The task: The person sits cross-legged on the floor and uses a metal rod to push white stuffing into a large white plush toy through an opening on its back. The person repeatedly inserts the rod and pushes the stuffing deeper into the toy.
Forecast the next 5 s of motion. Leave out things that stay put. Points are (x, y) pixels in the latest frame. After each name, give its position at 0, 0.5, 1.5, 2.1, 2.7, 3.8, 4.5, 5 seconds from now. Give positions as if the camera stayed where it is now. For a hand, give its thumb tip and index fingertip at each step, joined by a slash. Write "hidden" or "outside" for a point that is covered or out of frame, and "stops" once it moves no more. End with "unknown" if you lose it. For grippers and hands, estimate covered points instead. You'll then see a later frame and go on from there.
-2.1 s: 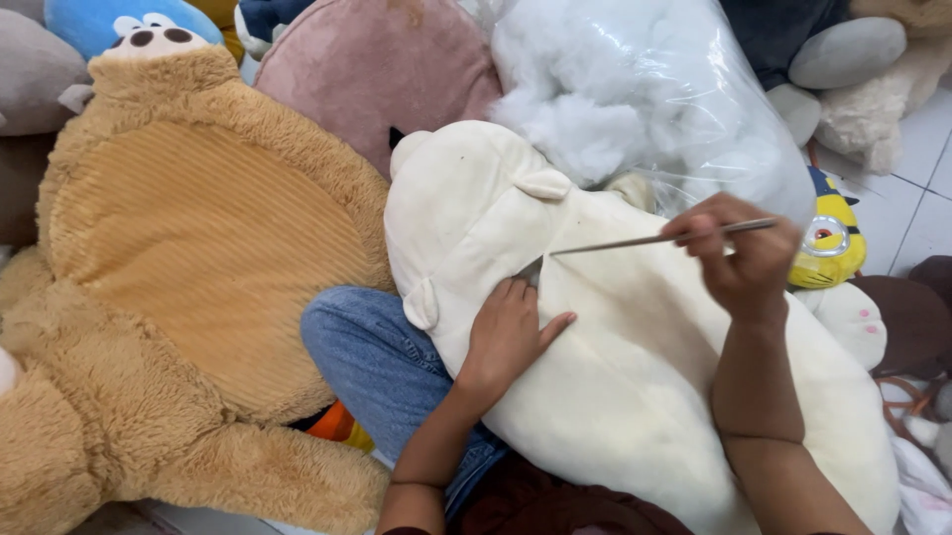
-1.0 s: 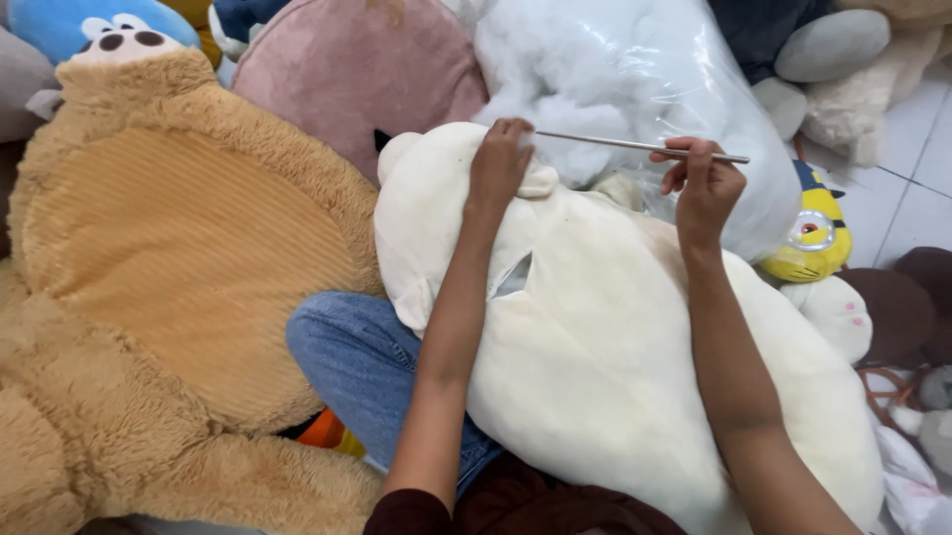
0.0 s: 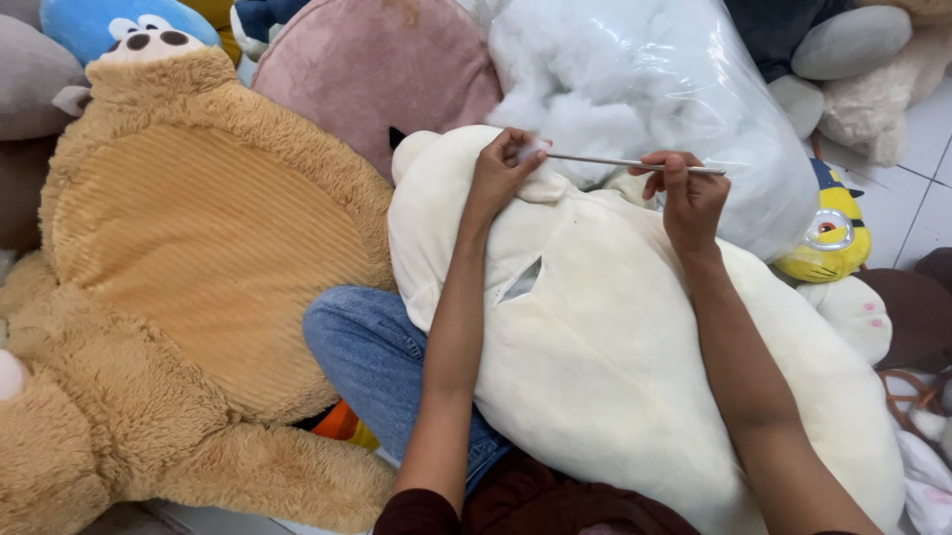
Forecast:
thin metal rod: (634, 163) (646, 156) (631, 176) (639, 161) (599, 183) (533, 255) (544, 251) (544, 259)
left hand: (547, 154)/(535, 137) (538, 169)/(551, 145) (531, 157)/(543, 138) (526, 148)/(533, 137) (529, 152)/(543, 134) (507, 269)/(520, 197) (586, 303)/(550, 265) (583, 301)/(544, 270)
right hand: (678, 152)/(647, 160) (713, 141)/(669, 151) (665, 180)/(643, 177) (691, 160)/(652, 162) (620, 190)/(605, 181) (531, 257)/(538, 255) (547, 236)/(559, 244) (543, 258)/(554, 257)

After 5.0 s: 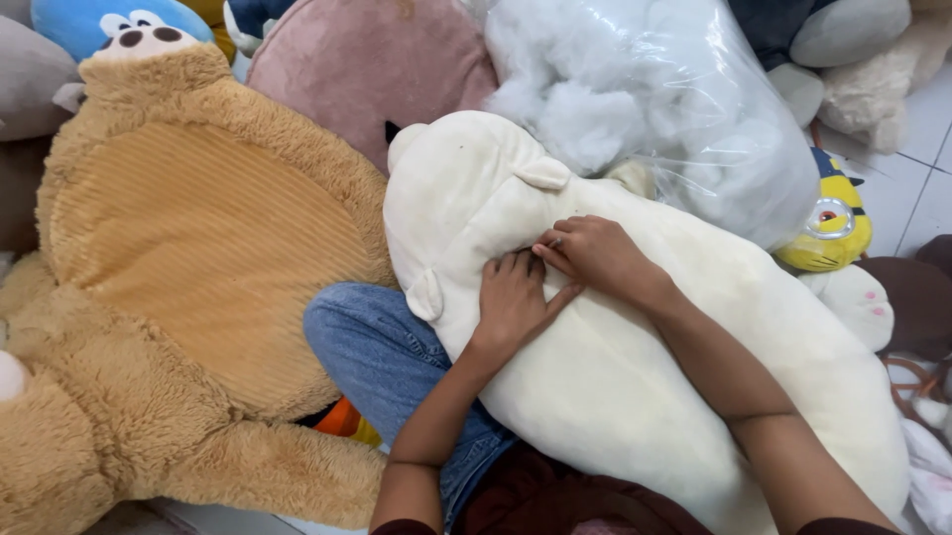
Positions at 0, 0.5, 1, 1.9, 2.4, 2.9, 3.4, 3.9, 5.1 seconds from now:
thin metal rod: (541, 250) (540, 254) (541, 261) (542, 263) (547, 259) (562, 239) (543, 259) (557, 261) (661, 142)
left hand: (581, 292)/(542, 262) (583, 293)/(538, 270) (583, 289)/(535, 278) (583, 290)/(540, 276) (581, 289)/(537, 284) (581, 288)/(539, 291) (580, 291)/(537, 298) (579, 293)/(536, 300) (533, 103)/(539, 82)
right hand: (540, 249)/(552, 248) (537, 241)/(553, 248) (545, 243)/(561, 251) (546, 229)/(566, 246) (540, 228)/(566, 248) (557, 202)/(577, 226) (529, 241)/(564, 260) (553, 219)/(581, 240) (733, 114)/(711, 128)

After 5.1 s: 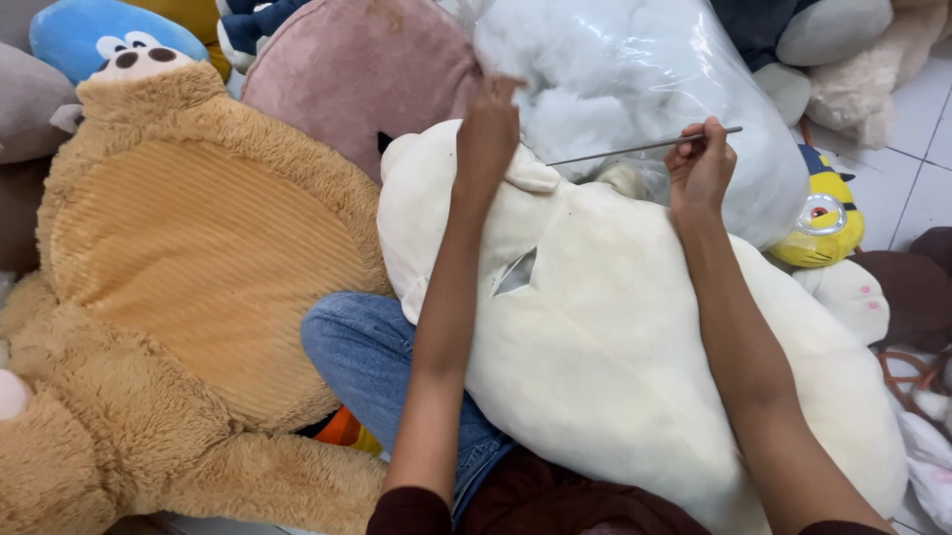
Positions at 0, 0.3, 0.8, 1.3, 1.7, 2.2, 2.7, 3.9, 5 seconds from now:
thin metal rod: (643, 147) (646, 139) (650, 156) (624, 166) (640, 164) (587, 166) (593, 174) (629, 178) (590, 191)
tuft of white stuffing: hidden (512, 101) (536, 146) (535, 154) (495, 131) (515, 152) (458, 120) (507, 172) (491, 181)
left hand: (516, 114)/(520, 93) (509, 108)/(502, 89) (545, 156)/(539, 136) (541, 156)/(535, 147) (500, 129)/(496, 119) (528, 161)/(524, 144) (468, 124)/(460, 116) (512, 177)/(523, 160) (497, 185)/(502, 161)
right hand: (711, 118)/(690, 132) (709, 117)/(678, 126) (716, 134)/(673, 149) (628, 153)/(617, 165) (666, 143)/(654, 163) (617, 162)/(604, 168) (593, 165)/(597, 169) (697, 173)/(654, 179) (630, 198)/(601, 193)

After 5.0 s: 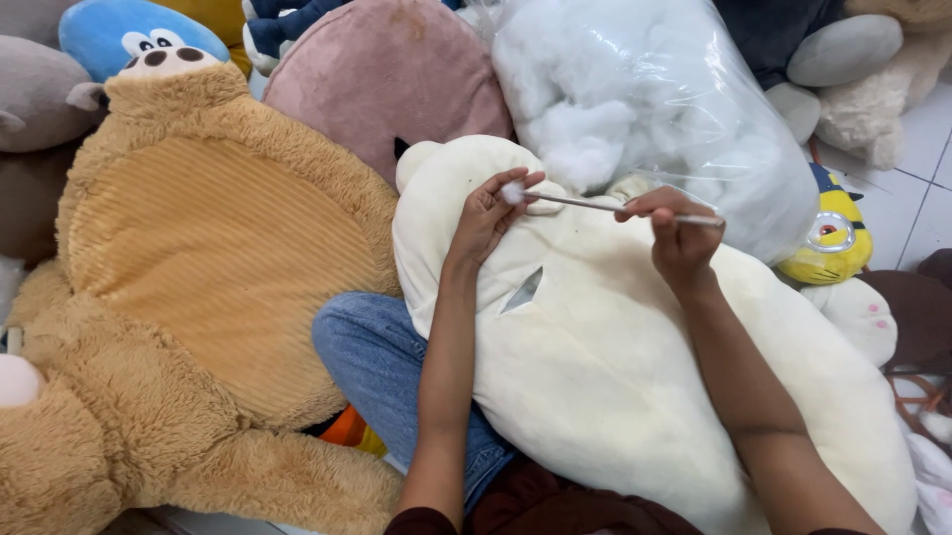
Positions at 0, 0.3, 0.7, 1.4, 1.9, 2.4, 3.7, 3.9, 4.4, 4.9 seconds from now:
thin metal rod: (619, 208) (644, 206) (601, 225) (658, 188) (655, 196) (638, 236) (560, 279) (583, 283) (547, 283) (572, 285)
tuft of white stuffing: (513, 193) (531, 206) (527, 188) (534, 240) (527, 224) (536, 206) hidden hidden hidden hidden
left hand: (519, 197)/(525, 173) (535, 207)/(544, 191) (521, 189)/(524, 162) (535, 234)/(547, 225) (540, 223)/(547, 207) (534, 202)/(546, 191) (578, 320)/(553, 282) (590, 315)/(549, 294) (582, 316)/(546, 294) (611, 308)/(557, 301)
right hand: (661, 217)/(629, 210) (695, 201)/(655, 206) (615, 238)/(603, 226) (731, 149)/(683, 170) (730, 173)/(679, 185) (672, 263)/(641, 235) (565, 271)/(578, 272) (596, 264)/(604, 273) (546, 282)/(565, 284) (583, 260)/(602, 273)

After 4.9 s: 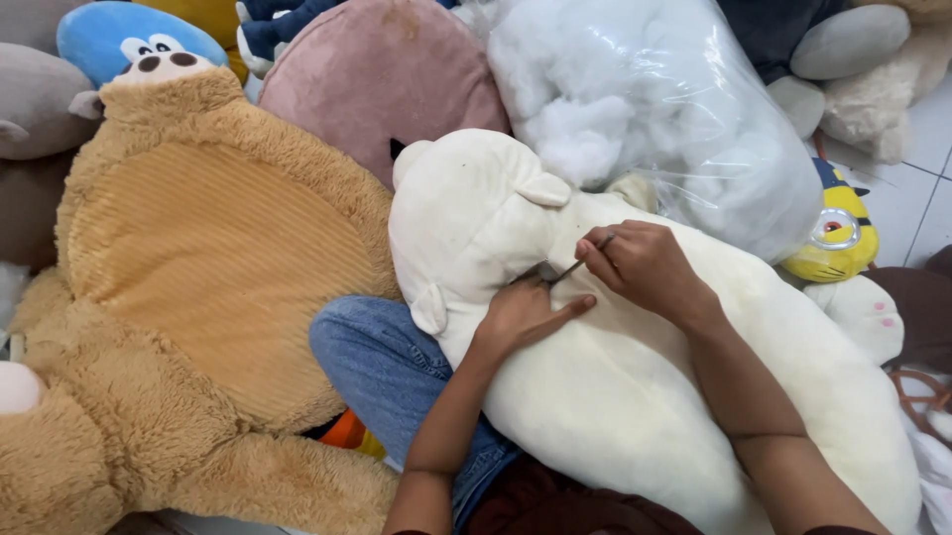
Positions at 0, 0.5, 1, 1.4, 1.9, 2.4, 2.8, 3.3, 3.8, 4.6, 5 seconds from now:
thin metal rod: (565, 272) (547, 273) (564, 265) (570, 243) (702, 135) (620, 166) (611, 176) (588, 192) (653, 156) (598, 208) (596, 208)
tuft of white stuffing: hidden hidden hidden hidden (559, 165) (532, 167) (542, 170) (487, 152) (503, 129) (530, 178) (536, 183)
left hand: (603, 293)/(551, 289) (590, 306)/(541, 315) (588, 295)/(537, 314) (558, 253)/(543, 251) (547, 177)/(547, 161) (531, 169)/(527, 154) (534, 168)/(528, 177) (453, 142)/(462, 141) (500, 148)/(494, 143) (499, 154)/(501, 153) (537, 193)/(533, 164)
right hand: (575, 246)/(596, 259) (539, 276)/(571, 284) (559, 238)/(580, 255) (564, 226)/(583, 245) (789, 126)/(744, 130) (662, 150)/(643, 153) (631, 164)/(615, 175) (600, 183)/(593, 201) (690, 164)/(665, 173) (602, 197)/(596, 218) (600, 198)/(594, 218)

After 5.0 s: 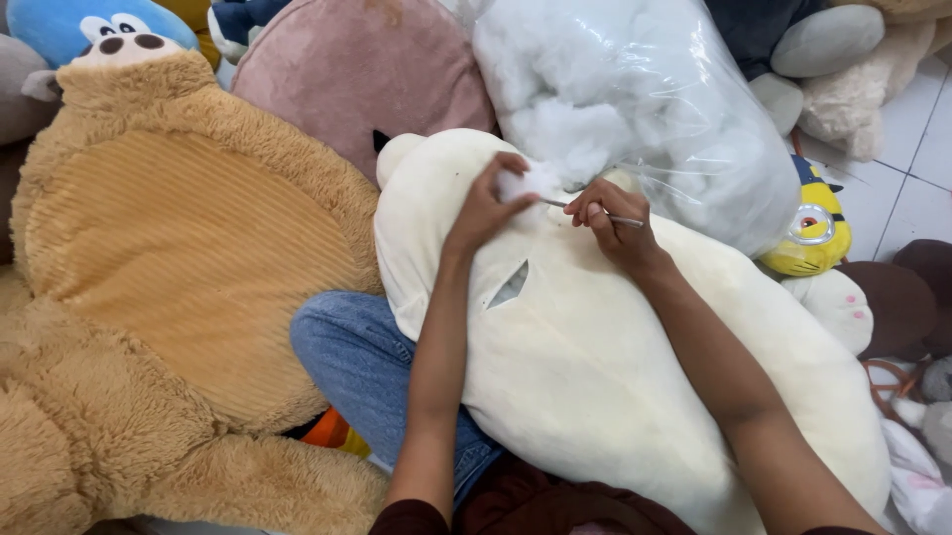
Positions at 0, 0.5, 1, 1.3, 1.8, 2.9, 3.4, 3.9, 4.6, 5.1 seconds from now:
thin metal rod: (586, 211) (611, 183) (685, 144) (704, 159) (654, 188) (557, 211) (625, 177) (572, 210) (630, 196) (581, 221)
tuft of white stuffing: (525, 184) (531, 182) (478, 154) (476, 156) (483, 168) (489, 163) (508, 178) (508, 152) (518, 184) (532, 181)
left hand: (527, 194)/(523, 164) (532, 191)/(535, 164) (488, 171)/(479, 139) (489, 174)/(474, 131) (485, 167)/(490, 143) (499, 162)/(489, 159) (505, 184)/(523, 164) (500, 162)/(506, 144) (510, 176)/(529, 162) (520, 182)/(532, 166)
right hand: (590, 201)/(584, 220) (627, 165)/(611, 184) (726, 129)/(700, 145) (740, 146)/(718, 154) (699, 199)/(668, 209) (568, 226)/(560, 226) (686, 160)/(648, 174) (570, 229)/(559, 215) (668, 198)/(633, 196) (574, 237)/(571, 228)

